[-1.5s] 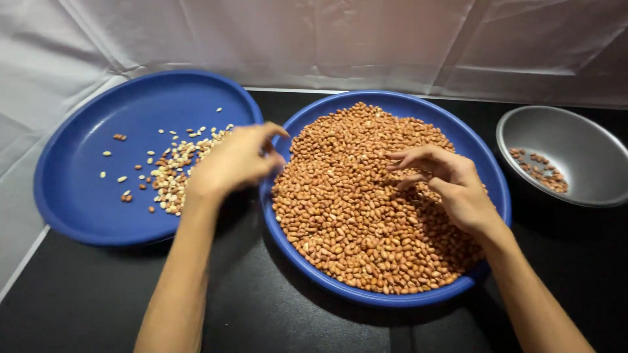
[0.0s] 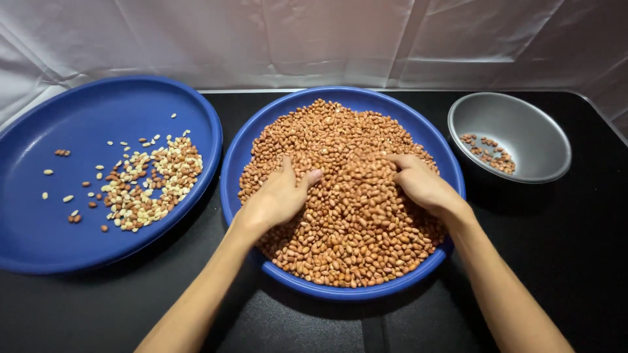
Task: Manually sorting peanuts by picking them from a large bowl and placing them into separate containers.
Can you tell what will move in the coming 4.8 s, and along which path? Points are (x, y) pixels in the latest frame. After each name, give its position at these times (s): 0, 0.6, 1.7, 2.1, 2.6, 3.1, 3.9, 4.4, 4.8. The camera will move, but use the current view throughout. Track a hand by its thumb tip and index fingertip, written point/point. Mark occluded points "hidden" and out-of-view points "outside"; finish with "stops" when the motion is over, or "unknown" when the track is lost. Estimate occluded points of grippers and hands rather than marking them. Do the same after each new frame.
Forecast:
reddish-brown peanut: hidden hidden hidden hidden hidden (368, 217) (373, 201) (361, 197) (305, 160)
left hand: (321, 169)/(288, 161) (317, 163)/(323, 160) (333, 221)/(352, 189) (343, 215)/(350, 198) (330, 215)/(341, 195) (345, 253)/(353, 238) (346, 219)/(354, 203) (357, 204)/(366, 185) (305, 167)/(303, 162)
right hand: (390, 183)/(362, 166) (368, 180)/(348, 166) (373, 197)/(353, 192) (380, 206)/(355, 194) (366, 241)/(364, 239) (372, 221)/(371, 219) (372, 207)/(372, 198) (364, 200)/(364, 193) (364, 191)/(366, 191)

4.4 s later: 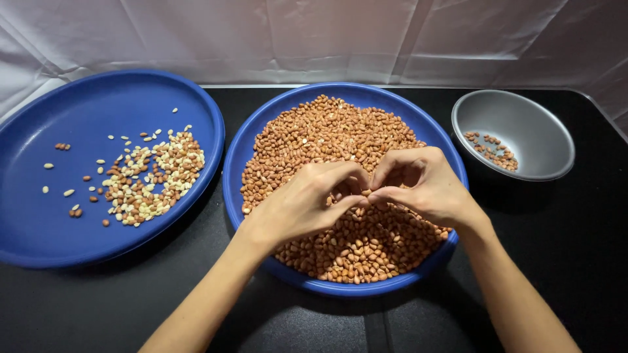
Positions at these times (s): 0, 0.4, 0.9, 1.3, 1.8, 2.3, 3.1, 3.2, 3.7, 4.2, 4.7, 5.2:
reddish-brown peanut: (366, 193) (310, 155) hidden hidden hidden hidden hidden hidden hidden hidden hidden hidden
reddish-brown peanut: hidden hidden hidden hidden hidden hidden hidden hidden hidden (355, 181) (352, 183) (324, 164)
left hand: (362, 199)/(371, 181) (310, 162)/(308, 157) (172, 135)/(178, 126) (294, 175)/(303, 173) (309, 176)/(314, 168) (343, 187)/(348, 176) (340, 182)/(346, 175) (338, 189)/(341, 182) (326, 242)/(313, 232) (316, 219)/(317, 221) (350, 188)/(360, 163) (321, 170)/(330, 156)
right hand: (369, 196)/(369, 189) (369, 188)/(371, 188) (371, 190)/(376, 193) (302, 253)/(288, 240) (338, 220)/(310, 211) (360, 175)/(365, 173) (365, 176)/(362, 174) (357, 184)/(357, 181) (363, 184)/(356, 184) (356, 180)/(351, 179) (356, 181)/(355, 176) (360, 168)/(361, 168)

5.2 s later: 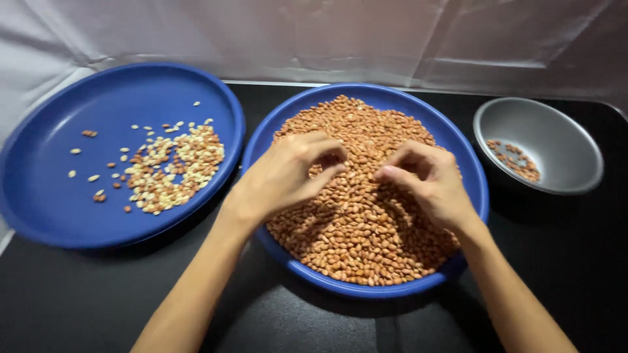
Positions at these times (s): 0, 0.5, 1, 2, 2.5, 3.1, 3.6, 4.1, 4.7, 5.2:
left hand: (342, 170)/(351, 156) (215, 129)/(217, 108) (322, 155)/(309, 143) (361, 176)/(367, 166) (347, 182)/(374, 166) (342, 198)/(373, 167) (343, 200)/(368, 161) (354, 204)/(369, 170) (362, 214)/(367, 200) (361, 216)/(366, 200)
right hand: (380, 171)/(381, 170) (396, 164)/(400, 156) (416, 177)/(414, 168) (421, 192)/(380, 168) (407, 192)/(379, 173) (399, 186)/(376, 182) (398, 187)/(373, 171) (419, 199)/(376, 179) (401, 201)/(378, 185) (405, 193)/(378, 185)

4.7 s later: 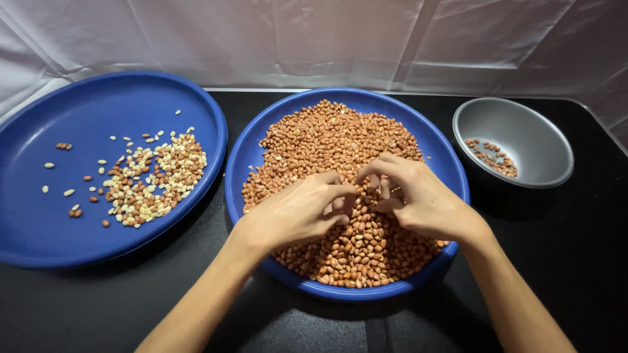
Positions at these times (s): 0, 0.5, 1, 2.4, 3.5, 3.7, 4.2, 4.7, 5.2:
left hand: (346, 217)/(350, 203) (345, 220)/(349, 203) (312, 192)/(315, 179) (297, 177)/(296, 168) (311, 162)/(300, 150) (310, 162)/(301, 153) (308, 163)/(298, 155) (304, 164)/(298, 159) (307, 177)/(304, 163)
right hand: (384, 202)/(360, 187) (387, 194)/(361, 187) (387, 181)/(369, 170) (327, 223)/(309, 216) (368, 130)/(359, 138) (360, 136)/(353, 139) (396, 162)/(359, 171) (400, 176)/(376, 166) (374, 214)/(359, 214)

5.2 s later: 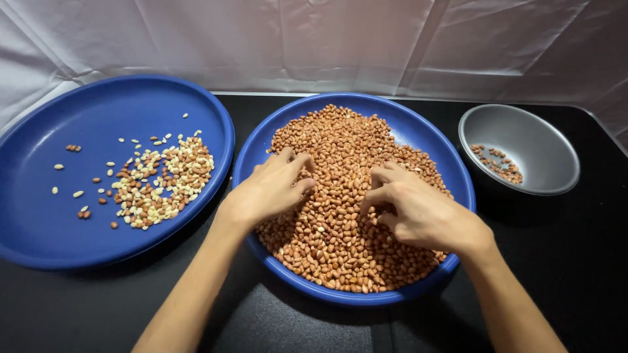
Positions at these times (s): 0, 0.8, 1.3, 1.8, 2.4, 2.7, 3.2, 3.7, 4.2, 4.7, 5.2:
brown peanut: hidden (385, 185) (393, 184) (403, 158) (384, 188) (386, 193) (369, 179) (365, 186) (492, 146) hidden hidden
left hand: (313, 182)/(310, 167) (333, 213)/(342, 191) (350, 230)/(375, 211) (345, 226)/(373, 208) (347, 245)/(358, 220) (358, 232)/(365, 213) (363, 181)/(359, 185) (372, 195)/(361, 186) (400, 263)/(411, 251) (423, 292)/(451, 273) (380, 226)/(393, 221)
right hand: (380, 220)/(365, 219) (383, 190)/(378, 187) (393, 189)/(386, 189) (404, 161)/(397, 158) (385, 194)/(380, 192) (385, 198)/(381, 197) (370, 182)/(364, 179) (366, 190)/(360, 193) (494, 146)/(490, 152) (477, 145)/(483, 130) (423, 177)/(420, 160)

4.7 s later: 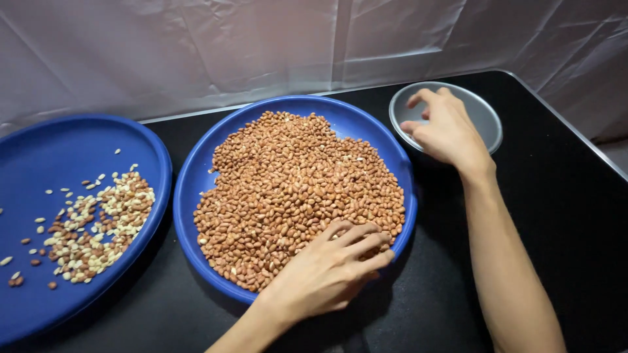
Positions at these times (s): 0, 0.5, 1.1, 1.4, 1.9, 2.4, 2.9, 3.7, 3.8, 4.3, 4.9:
left hand: (371, 280)/(392, 256) (324, 224)/(336, 216) (281, 193)/(273, 190) (281, 195)/(269, 206) (297, 238)/(305, 219) (276, 270)/(283, 251) (286, 267)/(291, 257) (292, 195)/(298, 187) (289, 191)/(294, 181) (298, 193)/(291, 170) (298, 199)/(300, 174)
right hand: (402, 127)/(406, 111) (350, 169)/(347, 152) (336, 212)/(324, 184) (334, 206)/(327, 198) (322, 217)/(314, 214) (325, 257)/(329, 247) (338, 248)/(339, 246) (297, 190)/(298, 184) (296, 188)/(295, 184) (293, 185)/(288, 181) (291, 193)/(288, 189)

